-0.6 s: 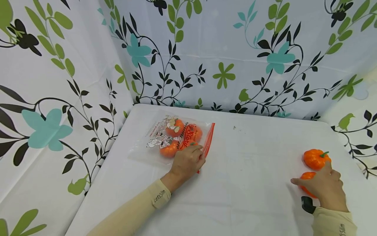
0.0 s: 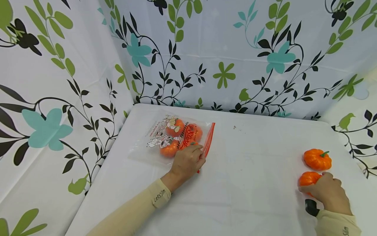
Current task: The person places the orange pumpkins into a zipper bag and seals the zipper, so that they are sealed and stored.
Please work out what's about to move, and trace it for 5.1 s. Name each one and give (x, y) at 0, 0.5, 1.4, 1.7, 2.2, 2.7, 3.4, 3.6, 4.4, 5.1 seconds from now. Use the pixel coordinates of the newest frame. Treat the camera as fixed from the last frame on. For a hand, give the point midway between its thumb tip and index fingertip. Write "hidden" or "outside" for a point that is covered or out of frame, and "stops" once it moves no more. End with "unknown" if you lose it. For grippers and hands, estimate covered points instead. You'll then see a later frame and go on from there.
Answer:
small orange pumpkin: (310, 182) (307, 180) (275, 163) (259, 157) (239, 153) (226, 150) (214, 145) (211, 144) (208, 140) (204, 139)

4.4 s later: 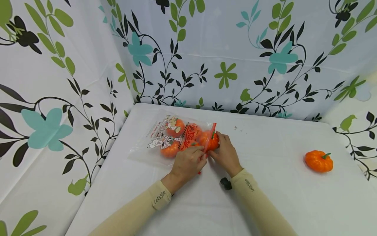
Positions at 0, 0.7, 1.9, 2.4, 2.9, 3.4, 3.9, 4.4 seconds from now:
small orange pumpkin: (209, 141) (205, 139) (202, 138) (198, 134) stops
right hand: (209, 141) (205, 140) (206, 144) (202, 140) (211, 139) (231, 137) (265, 132) (298, 133)

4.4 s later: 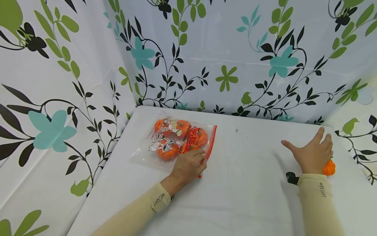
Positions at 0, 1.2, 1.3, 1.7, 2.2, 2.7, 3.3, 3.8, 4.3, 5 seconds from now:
small orange pumpkin: (323, 166) (319, 163) (319, 163) (320, 163) (314, 158) (290, 148) (268, 146) (246, 148) (228, 151) (215, 154)
right hand: (299, 135) (317, 160) (317, 162) (318, 165) (311, 158) (288, 147) (266, 145) (243, 147) (225, 150) (208, 154)

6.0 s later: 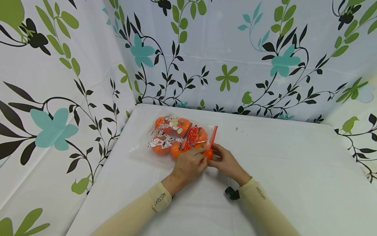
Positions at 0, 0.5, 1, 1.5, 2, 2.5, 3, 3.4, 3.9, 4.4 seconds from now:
small orange pumpkin: (204, 153) (202, 153) (195, 150) (191, 150) (194, 155) stops
left hand: (201, 158) (202, 158) (204, 157) (204, 156) (205, 156) (209, 158) (207, 154) (195, 147) (195, 163) (196, 170)
right hand: (204, 152) (204, 154) (202, 156) (199, 152) (203, 154) (213, 155) (213, 159) (209, 164) (203, 175) (199, 176)

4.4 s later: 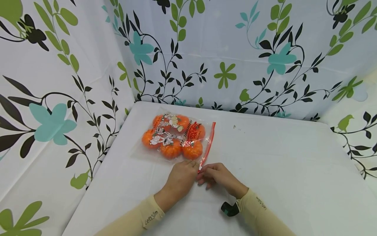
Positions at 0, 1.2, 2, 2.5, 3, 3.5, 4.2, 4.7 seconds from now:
clear zipper bag with red seal: (174, 139) (173, 139) (175, 142) (175, 144) (176, 145) (175, 146) (179, 147) (179, 148)
left hand: (194, 166) (193, 168) (195, 170) (198, 173) (199, 175) (199, 176) (196, 182) (195, 188)
right hand: (197, 172) (196, 172) (203, 162) (204, 156) (207, 147) (209, 140) (217, 133) (217, 133)

